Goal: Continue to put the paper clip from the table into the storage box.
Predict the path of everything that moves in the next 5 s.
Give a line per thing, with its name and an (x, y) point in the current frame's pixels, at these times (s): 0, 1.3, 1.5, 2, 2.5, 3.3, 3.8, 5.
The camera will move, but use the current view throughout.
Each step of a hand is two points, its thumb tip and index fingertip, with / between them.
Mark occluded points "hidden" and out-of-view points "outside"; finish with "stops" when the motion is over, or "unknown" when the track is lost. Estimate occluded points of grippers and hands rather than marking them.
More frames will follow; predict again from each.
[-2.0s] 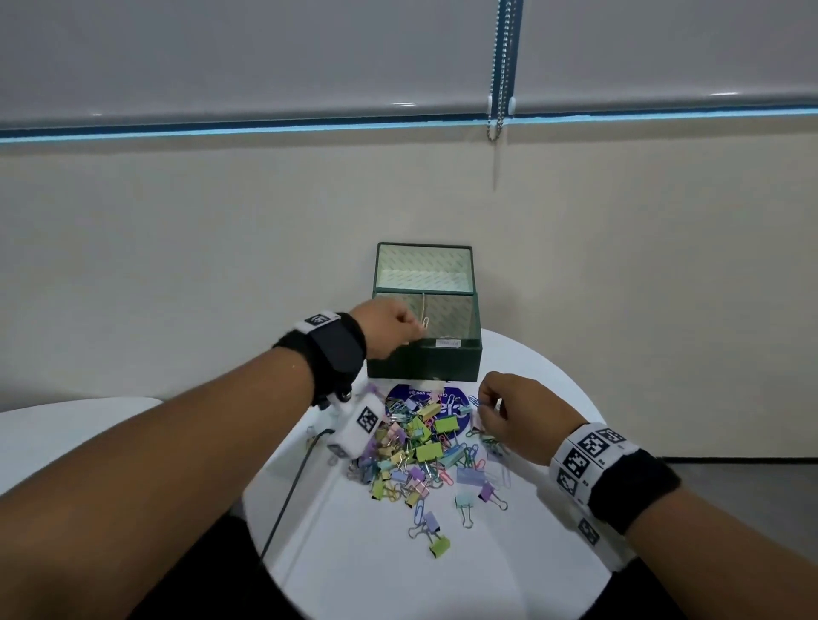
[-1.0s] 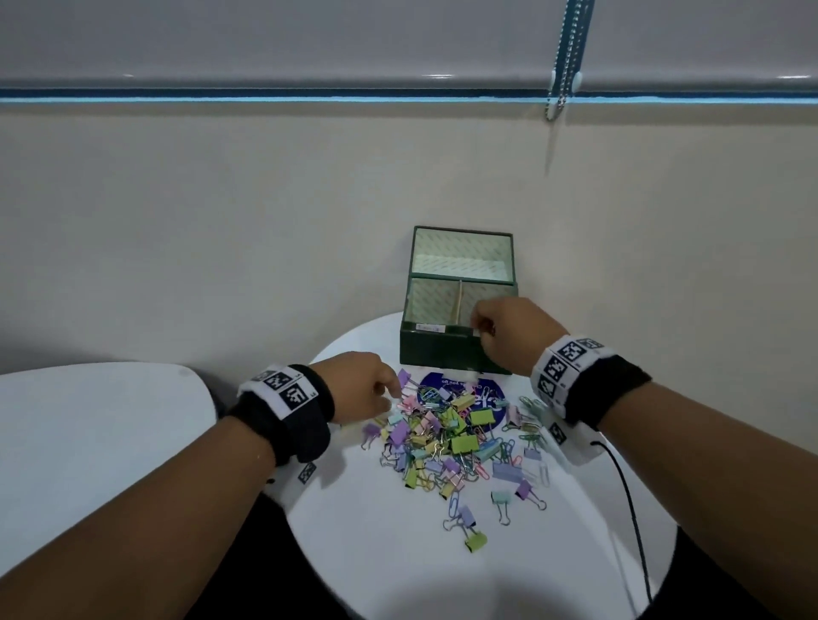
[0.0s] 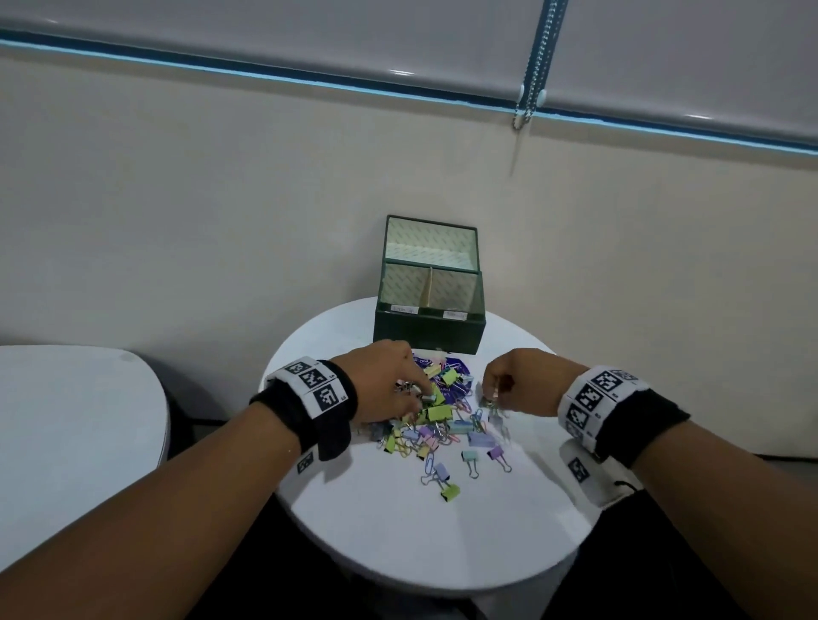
small light paper clip: hidden (504, 395) (546, 373) hidden hidden hidden hidden hidden
left hand: (428, 407)/(434, 394) (415, 440)/(423, 436) (420, 451)/(432, 430) (427, 422)/(416, 427) (423, 443)/(412, 443) (416, 443)/(416, 436) (419, 378)/(398, 387) (399, 374)/(382, 392)
right hand: (495, 402)/(489, 400) (513, 394)/(501, 397) (541, 366)/(540, 363) (505, 406)/(504, 410) (510, 424)/(504, 422) (457, 301)/(444, 293) (495, 414)/(466, 405) (481, 420)/(464, 420)

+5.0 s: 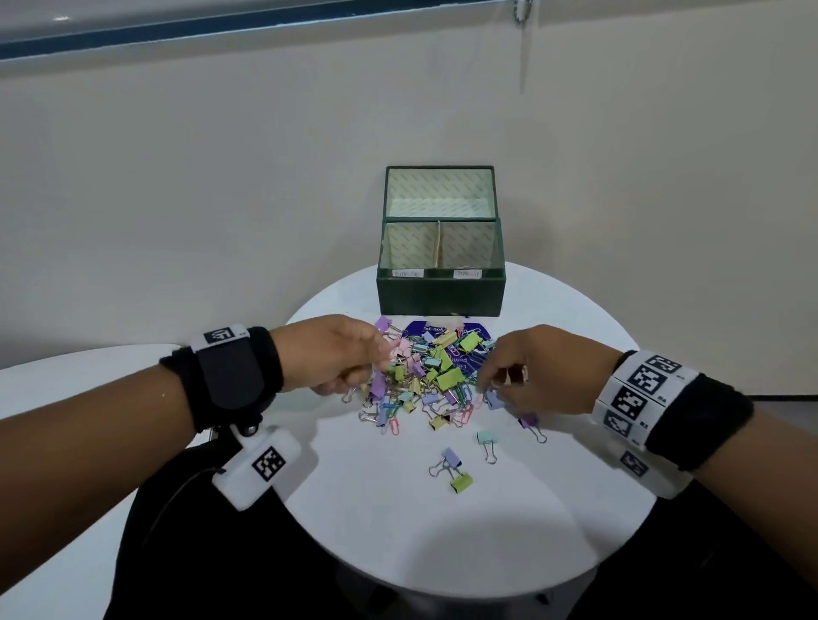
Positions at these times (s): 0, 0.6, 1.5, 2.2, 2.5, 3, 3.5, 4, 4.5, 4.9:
left hand: (392, 350)/(374, 373) (414, 409)/(407, 413) (448, 225)/(458, 216) (380, 329)/(414, 319) (392, 343)/(400, 327) (396, 341)/(394, 345) (383, 318)/(404, 317) (378, 315)/(383, 328) (370, 338)/(365, 345) (369, 358)/(374, 357)
right hand: (498, 393)/(477, 394) (491, 397)/(483, 397) (494, 346)/(496, 351) (453, 287)/(454, 291) (476, 323)/(450, 327) (466, 347)/(455, 337) (460, 336)/(455, 329) (446, 349)/(446, 335) (468, 344)/(459, 342) (460, 342)/(459, 348)

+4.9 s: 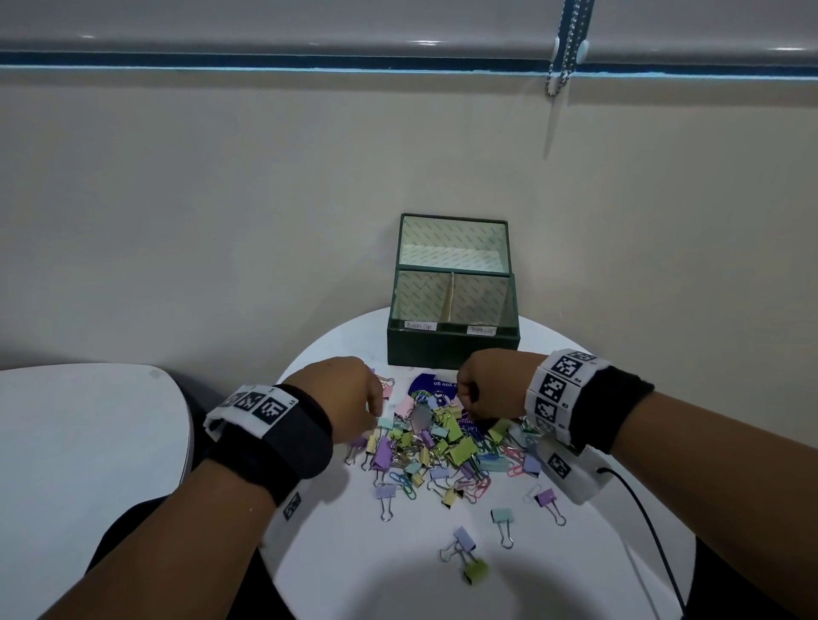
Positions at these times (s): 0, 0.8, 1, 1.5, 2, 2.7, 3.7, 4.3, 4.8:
yellow and blue paper clips: hidden hidden hidden hidden hidden hidden (532, 384) (535, 363) (508, 288)
left hand: (377, 413)/(381, 411) (393, 385)/(389, 391) (418, 340)/(411, 348) (489, 308)/(488, 297) (515, 414)/(524, 412) (510, 446)/(500, 423) (495, 408)/(488, 414) (465, 285)/(472, 290) (407, 378)/(412, 379)
right hand: (472, 402)/(470, 407) (511, 302)/(495, 295) (546, 397)/(539, 402) (564, 400)/(545, 401) (549, 400)/(538, 402) (554, 386)/(540, 398) (529, 373)/(542, 386) (540, 360)/(544, 370) (508, 280)/(509, 289)

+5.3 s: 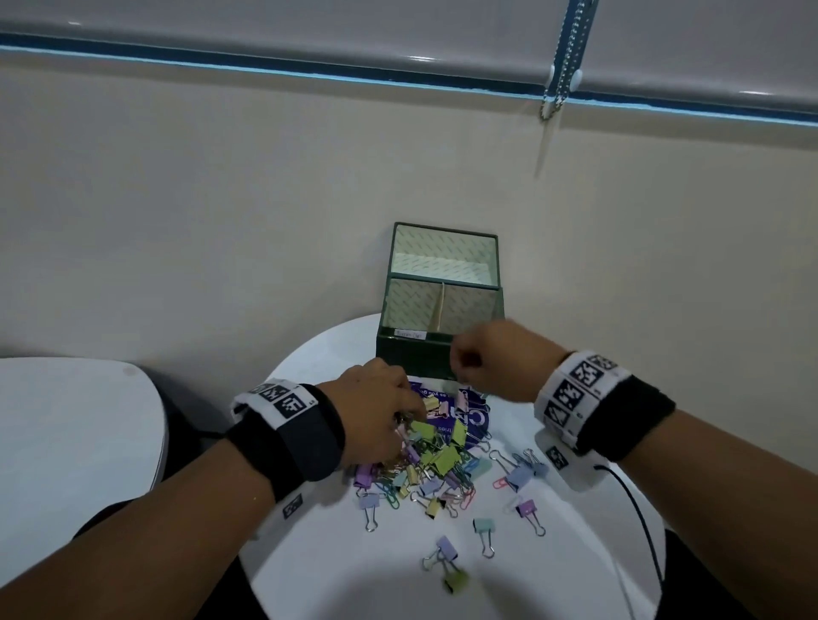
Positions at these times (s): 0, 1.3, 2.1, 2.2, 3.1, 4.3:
left hand: (398, 439)/(429, 415) (412, 449)/(419, 425) (397, 394)/(418, 404) (395, 393)/(408, 409) (423, 467)/(421, 438) (475, 312)/(471, 316)
right hand: (456, 368)/(456, 375) (448, 413)/(435, 403) (457, 405)/(465, 404) (463, 397)/(466, 397) (449, 443)/(445, 448) (517, 430)/(489, 427)

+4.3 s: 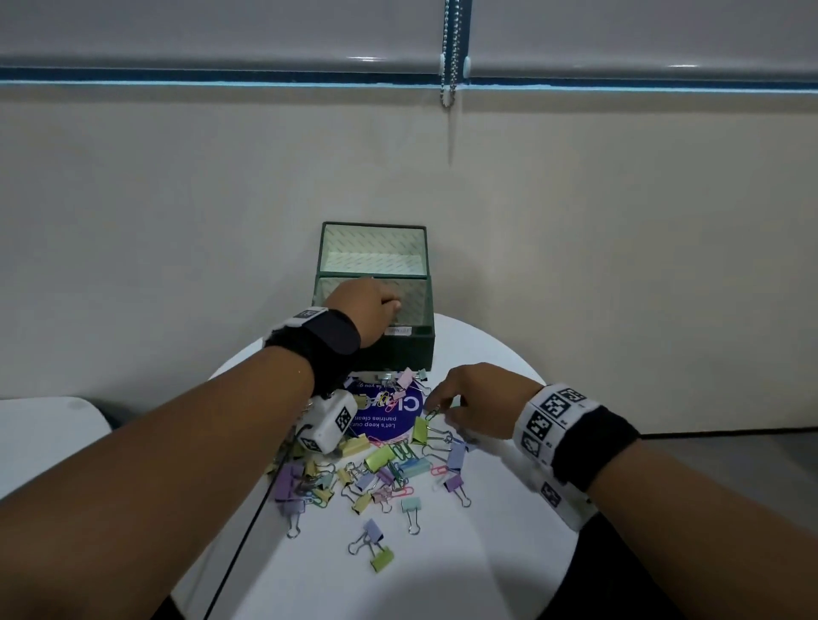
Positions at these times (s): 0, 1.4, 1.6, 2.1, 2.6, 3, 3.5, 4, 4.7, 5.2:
left hand: (398, 301)/(399, 305) (384, 409)/(390, 413) (390, 414)/(405, 403) (374, 419)/(377, 423) (391, 474)/(398, 451) (360, 429)/(349, 418) (390, 463)/(387, 444) (365, 456)/(356, 449) (381, 305)/(400, 273) (313, 396)/(332, 382)
right hand: (448, 409)/(421, 410) (419, 422)/(424, 408) (418, 417)/(426, 408) (411, 439)/(422, 415) (415, 465)/(424, 445) (407, 399)/(411, 389) (409, 449)/(399, 434) (434, 450)/(422, 446) (416, 372)/(420, 374) (408, 308)/(401, 305)

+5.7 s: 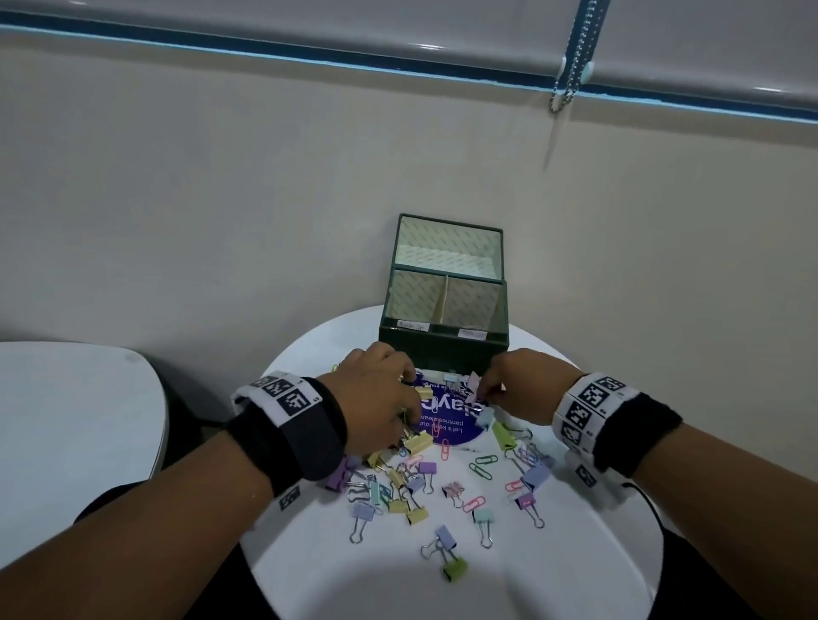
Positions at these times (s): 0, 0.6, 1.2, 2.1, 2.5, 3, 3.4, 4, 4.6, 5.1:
left hand: (409, 419)/(431, 414) (468, 465)/(466, 446) (443, 421)/(469, 430) (441, 441)/(438, 443) (447, 434)/(439, 433) (445, 379)/(433, 389) (461, 295)/(449, 308) (455, 407)/(474, 407) (519, 487)/(490, 475) (514, 512)/(496, 488)
right hand: (489, 395)/(475, 400) (475, 384)/(475, 387) (473, 376)/(473, 381) (525, 335)/(519, 330) (485, 470)/(480, 453) (493, 410)/(496, 413) (485, 306)/(469, 294) (540, 463)/(547, 449) (538, 470)/(536, 461) (540, 455)/(545, 465)

